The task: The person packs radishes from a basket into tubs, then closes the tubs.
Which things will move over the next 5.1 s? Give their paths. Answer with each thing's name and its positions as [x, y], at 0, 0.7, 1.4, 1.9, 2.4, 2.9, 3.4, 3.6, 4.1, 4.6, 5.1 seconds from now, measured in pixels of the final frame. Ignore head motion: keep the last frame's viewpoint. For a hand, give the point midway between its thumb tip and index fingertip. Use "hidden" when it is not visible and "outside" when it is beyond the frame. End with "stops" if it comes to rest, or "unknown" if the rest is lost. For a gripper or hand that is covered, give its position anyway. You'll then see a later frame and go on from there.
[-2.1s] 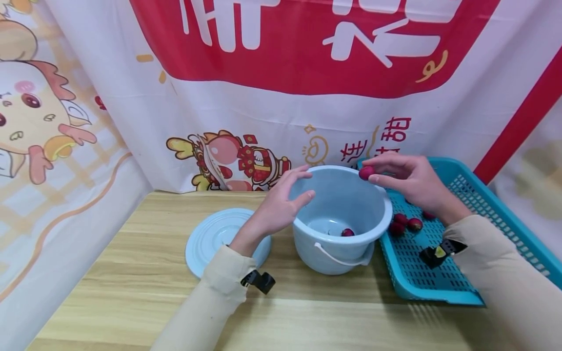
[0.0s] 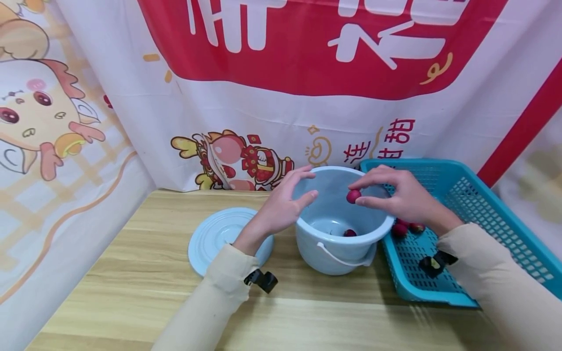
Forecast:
red radish: [354, 196] [344, 224] stops
red radish: [402, 223] [402, 223] [402, 223] [402, 223] [402, 223] [402, 223] [402, 223] [404, 218] [404, 212] [394, 187] [389, 175]
right hand: [348, 194] [350, 194] [368, 183] [390, 175] [395, 182] [395, 197] [395, 209] [395, 213] [393, 208] [387, 185] [384, 172]

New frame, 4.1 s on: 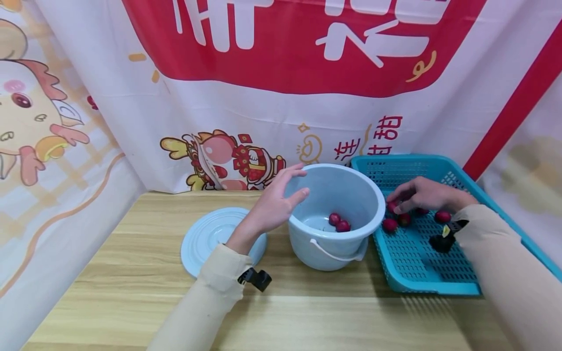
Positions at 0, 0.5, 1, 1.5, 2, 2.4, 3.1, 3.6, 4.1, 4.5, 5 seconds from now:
red radish: [393, 207] [383, 182] [377, 171] [372, 168] [356, 176] [346, 186] [345, 191] [345, 193] [317, 222] hidden hidden
right hand: [383, 204] [376, 181] [373, 168] [369, 164] [354, 174] [342, 185] [341, 190] [339, 192] [340, 193] [342, 193] [361, 180]

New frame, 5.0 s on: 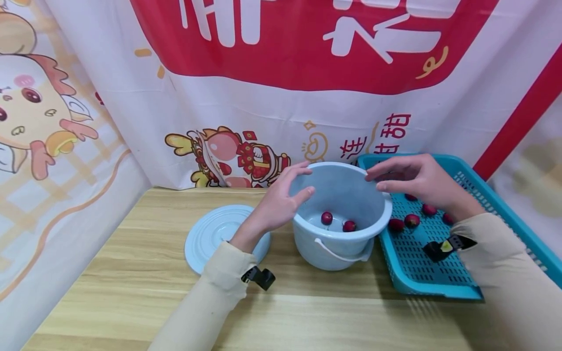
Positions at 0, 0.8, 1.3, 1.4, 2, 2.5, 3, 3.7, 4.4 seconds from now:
red radish: [396, 225] [396, 225] [396, 225] [396, 225] [396, 225] [395, 223] [394, 201] [388, 178] [383, 168]
right hand: [367, 179] [393, 168] [385, 192] [384, 198] [387, 218] [385, 221] [380, 200] [381, 175] [377, 165]

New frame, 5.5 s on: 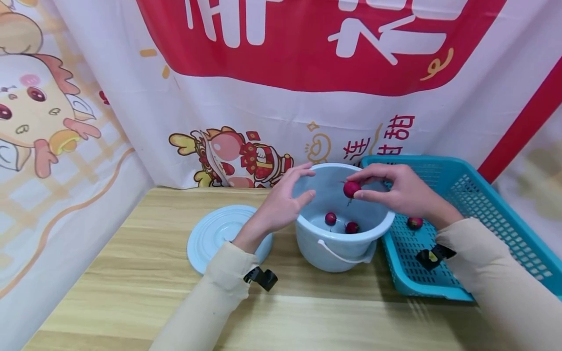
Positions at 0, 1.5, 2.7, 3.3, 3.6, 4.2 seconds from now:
red radish: [352, 188] [341, 229] stops
right hand: [348, 189] [348, 194] [396, 168] [414, 163] [417, 183] [411, 210]

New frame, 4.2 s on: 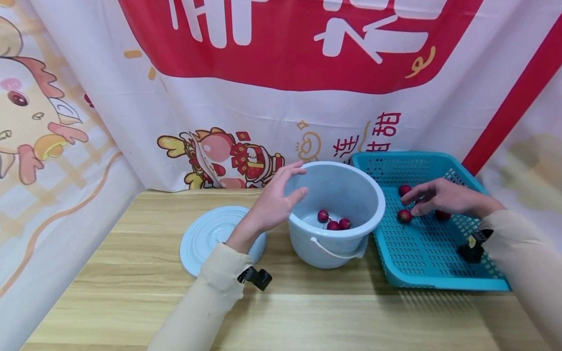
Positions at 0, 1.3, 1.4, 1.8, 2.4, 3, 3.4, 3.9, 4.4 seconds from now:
red radish with green top: [404, 216] [401, 199] [399, 196] [396, 175] [383, 158] [342, 168] [333, 176] [332, 180] [330, 195]
right hand: [400, 205] [394, 198] [391, 194] [390, 174] [379, 154] [339, 165] [329, 173] stops

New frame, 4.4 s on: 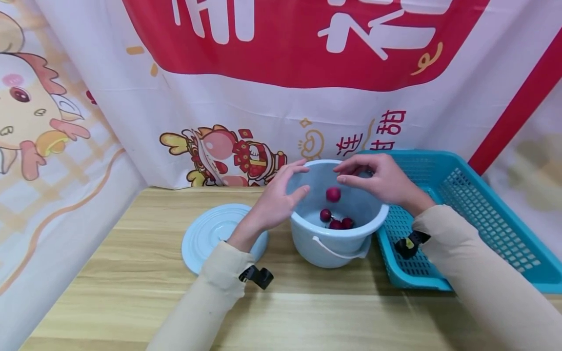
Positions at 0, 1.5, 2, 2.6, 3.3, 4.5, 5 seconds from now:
right hand: [331, 174] [380, 152] [392, 152] [400, 165] [404, 178] [403, 189] [396, 180]

